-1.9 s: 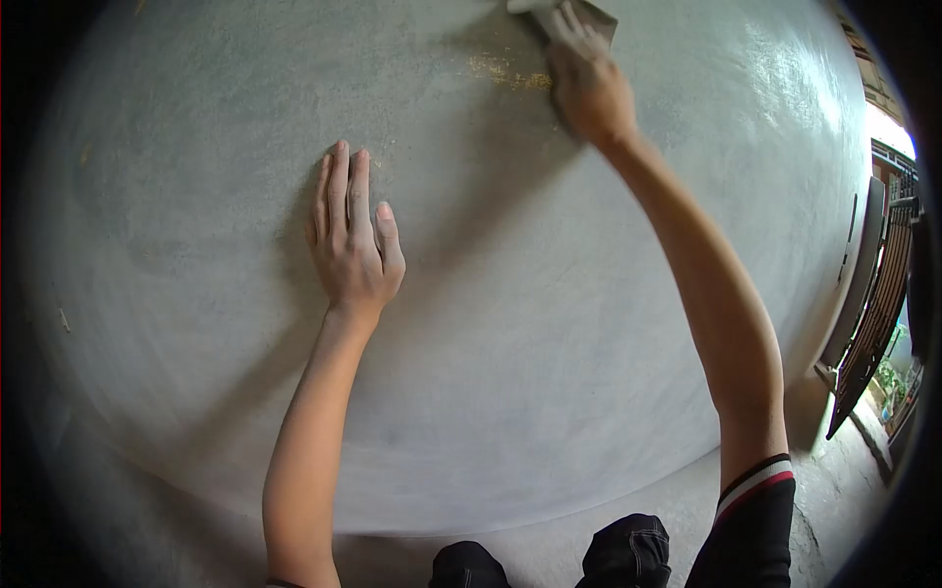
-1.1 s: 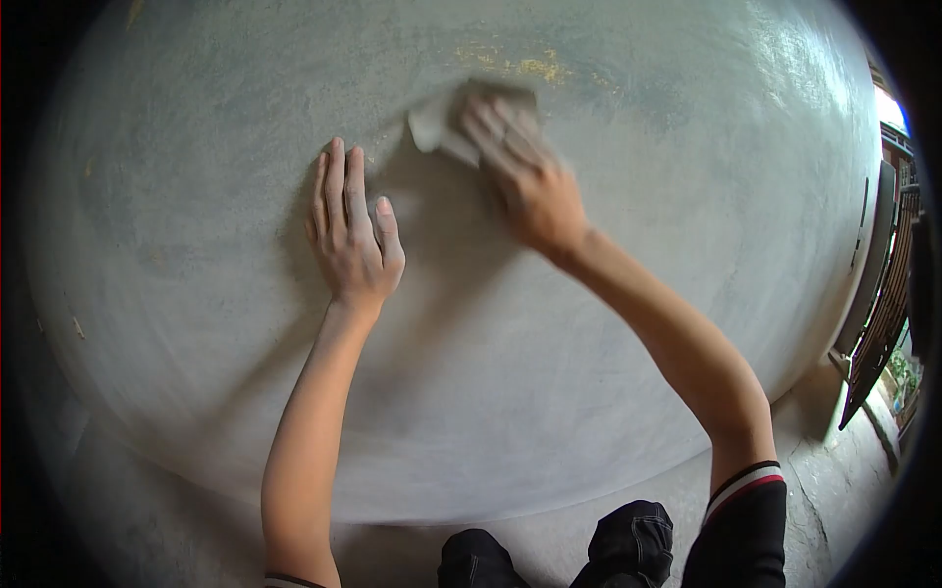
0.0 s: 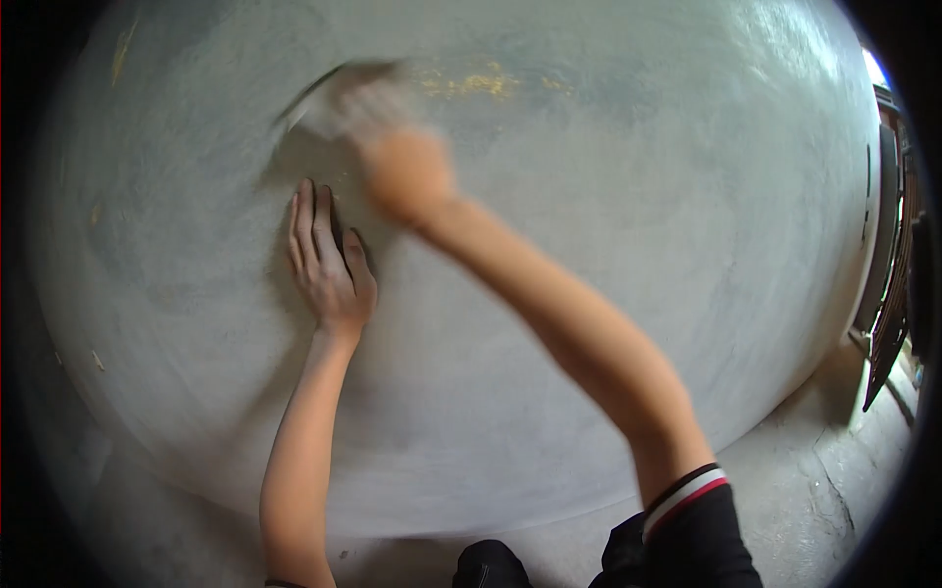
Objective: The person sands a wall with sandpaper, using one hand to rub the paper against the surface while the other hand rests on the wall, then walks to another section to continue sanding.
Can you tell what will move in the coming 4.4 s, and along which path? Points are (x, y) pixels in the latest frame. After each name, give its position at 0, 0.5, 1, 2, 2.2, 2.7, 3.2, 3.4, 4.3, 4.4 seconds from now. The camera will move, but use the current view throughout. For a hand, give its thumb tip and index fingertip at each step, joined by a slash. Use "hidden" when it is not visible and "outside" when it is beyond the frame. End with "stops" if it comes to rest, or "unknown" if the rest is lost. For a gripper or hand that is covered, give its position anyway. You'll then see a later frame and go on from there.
folded sheet of sandpaper: (347, 100) (700, 92) (370, 126) (508, 186) (513, 176) (505, 107) (409, 29) (533, 149) (356, 38) (507, 116)
left hand: (354, 232)/(323, 191) (357, 232)/(325, 191) (353, 234)/(327, 194) (563, 221)/(524, 156) (577, 232)/(519, 146) (531, 148)/(540, 100) (469, 67)/(437, 79) (535, 165)/(559, 144) (418, 83)/(407, 64) (499, 128)/(479, 109)
right hand: (365, 147)/(347, 110) (688, 105)/(693, 74) (386, 173)/(367, 131) (528, 251)/(506, 204) (571, 261)/(559, 204) (625, 277)/(602, 244) stops

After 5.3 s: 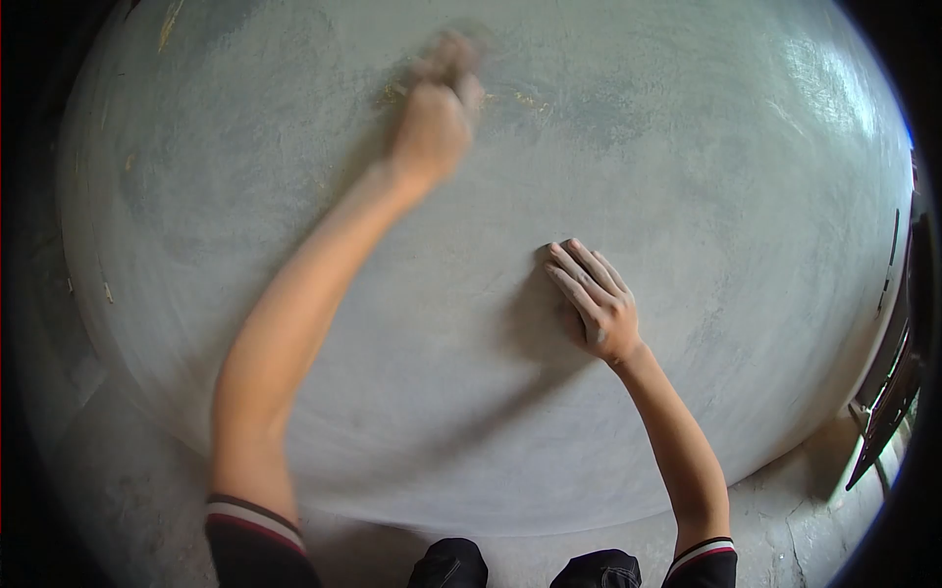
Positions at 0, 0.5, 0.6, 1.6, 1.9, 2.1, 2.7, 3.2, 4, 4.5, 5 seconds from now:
folded sheet of sandpaper: (449, 62) (361, 38) (414, 56) (501, 122) (518, 172) (394, 61) (531, 148) (539, 158) (558, 150) (543, 162) (461, 59)
left hand: (477, 81)/(469, 67) (402, 48)/(404, 84) (463, 84)/(455, 91) (519, 149)/(516, 109) (526, 204)/(551, 167) (424, 87)/(417, 69) (525, 156)/(531, 102) (542, 197)/(568, 147) (561, 187)/(575, 134) (545, 193)/(561, 147) (484, 90)/(473, 45)

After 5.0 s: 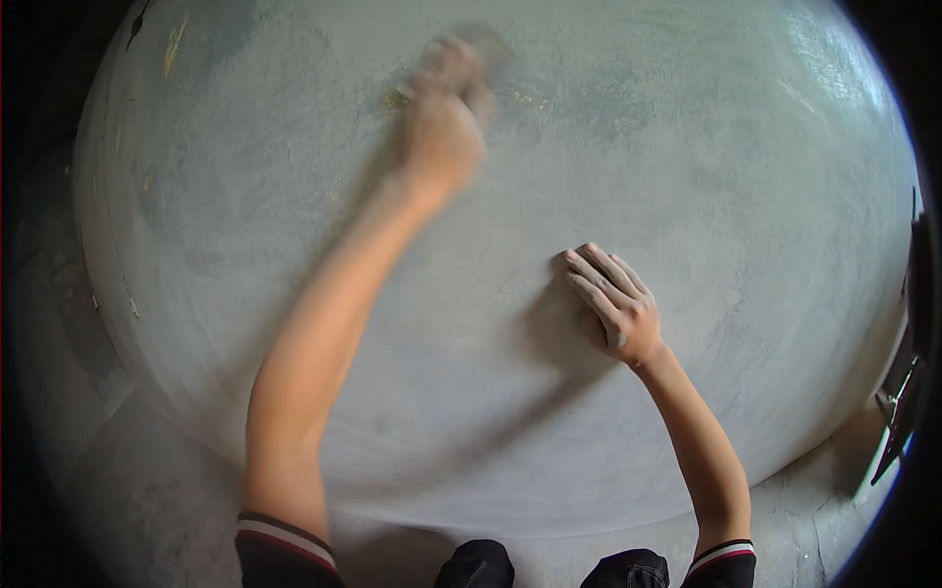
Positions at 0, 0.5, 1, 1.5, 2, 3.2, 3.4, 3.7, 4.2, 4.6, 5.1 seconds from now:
folded sheet of sandpaper: (459, 65) (392, 47) (489, 90) (551, 165) (531, 146) (524, 145) (378, 62) (455, 81) (462, 40) (429, 24) (391, 51)
left hand: (486, 94)/(470, 49) (430, 67)/(411, 51) (502, 123)/(507, 80) (552, 200)/(567, 155) (505, 161)/(547, 144) (515, 158)/(525, 106) (427, 67)/(393, 35) (487, 105)/(453, 53) (508, 74)/(475, 26) (486, 58)/(463, 13) (441, 78)/(425, 49)

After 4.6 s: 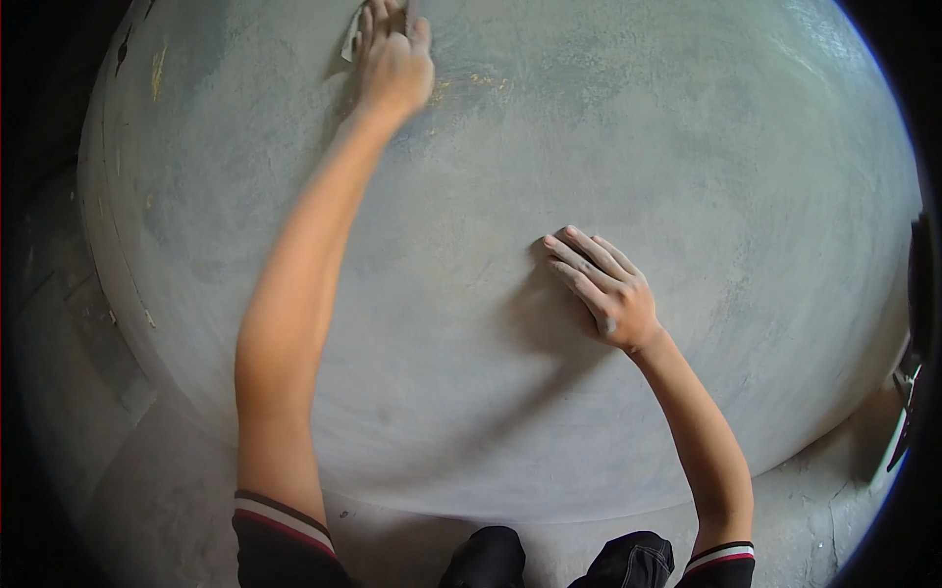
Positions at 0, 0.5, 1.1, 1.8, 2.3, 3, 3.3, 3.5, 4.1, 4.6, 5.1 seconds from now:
folded sheet of sandpaper: (381, 22) (350, 53) (549, 80) (651, 109) (353, 100) (506, 70) (610, 148) (560, 142) (559, 4) (584, 47) (603, 55)
left hand: (443, 46)/(415, 5) (402, 72)/(385, 45) (578, 110)/(546, 69) (658, 135)/(643, 84) (401, 89)/(383, 92) (552, 91)/(520, 77) (593, 176)/(627, 145) (525, 174)/(569, 132) (420, 234)/(415, 177) (417, 241)/(408, 186) (420, 239)/(410, 186)
right hand: (584, 289)/(561, 262) (587, 287)/(560, 262) (583, 283)/(558, 264) (592, 297)/(573, 273) (590, 292)/(568, 269) (594, 291)/(573, 268) (594, 296)/(576, 273) (592, 305)/(573, 290) (564, 49)/(549, 1) (591, 104)/(580, 55) (630, 97)/(610, 56)

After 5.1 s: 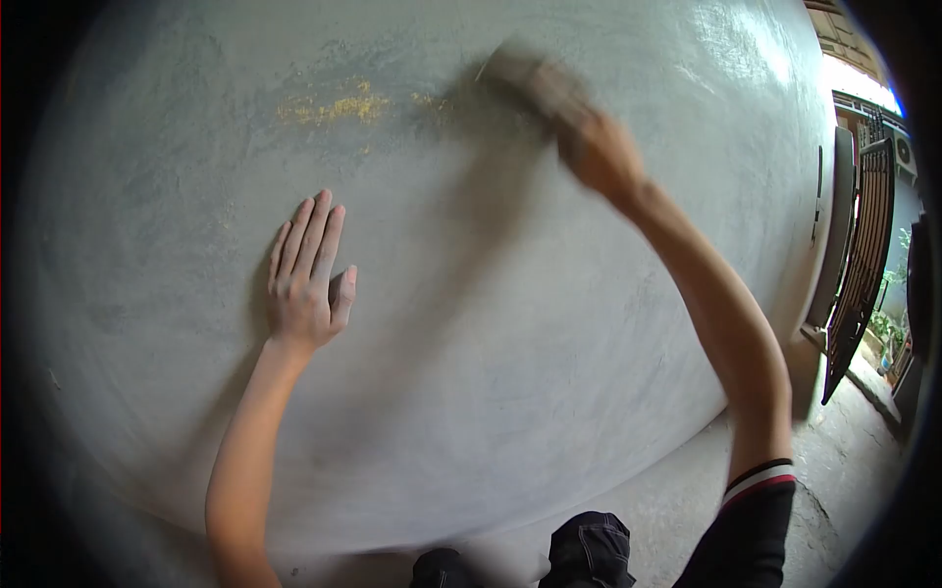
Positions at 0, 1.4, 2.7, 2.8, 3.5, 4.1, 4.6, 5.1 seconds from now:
folded sheet of sandpaper: (533, 81) (534, 73) (479, 122) (476, 134) (475, 178) (552, 61) (483, 154) (467, 170)
left hand: (348, 267)/(336, 209) (438, 277)/(425, 219) (440, 282)/(430, 232) (438, 281)/(429, 231) (438, 288)/(429, 238) (441, 288)/(436, 240) (434, 294)/(426, 247) (438, 287)/(431, 242)
right hand: (552, 121)/(539, 83) (543, 106)/(540, 65) (501, 143)/(493, 94) (508, 148)/(490, 104) (514, 177)/(490, 147) (550, 102)/(541, 74) (530, 146)/(507, 128) (510, 174)/(480, 148)

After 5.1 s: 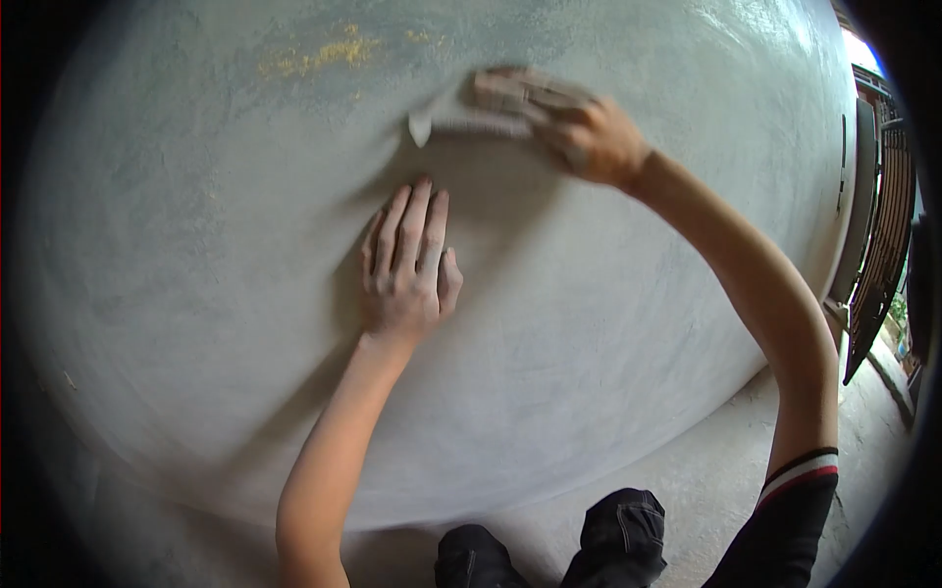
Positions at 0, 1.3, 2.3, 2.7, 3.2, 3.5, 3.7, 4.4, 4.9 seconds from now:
folded sheet of sandpaper: (474, 107) outside (469, 98) (483, 114) outside (492, 131) (552, 35) (475, 132) (436, 135)
right hand: (525, 111)/(488, 81) (517, 48)/(521, 3) (511, 99)/(490, 47) (525, 135)/(510, 98) (570, 41)/(557, 4) (545, 122)/(529, 82) (579, 84)/(568, 47) (527, 151)/(506, 126) (494, 118)/(469, 84)

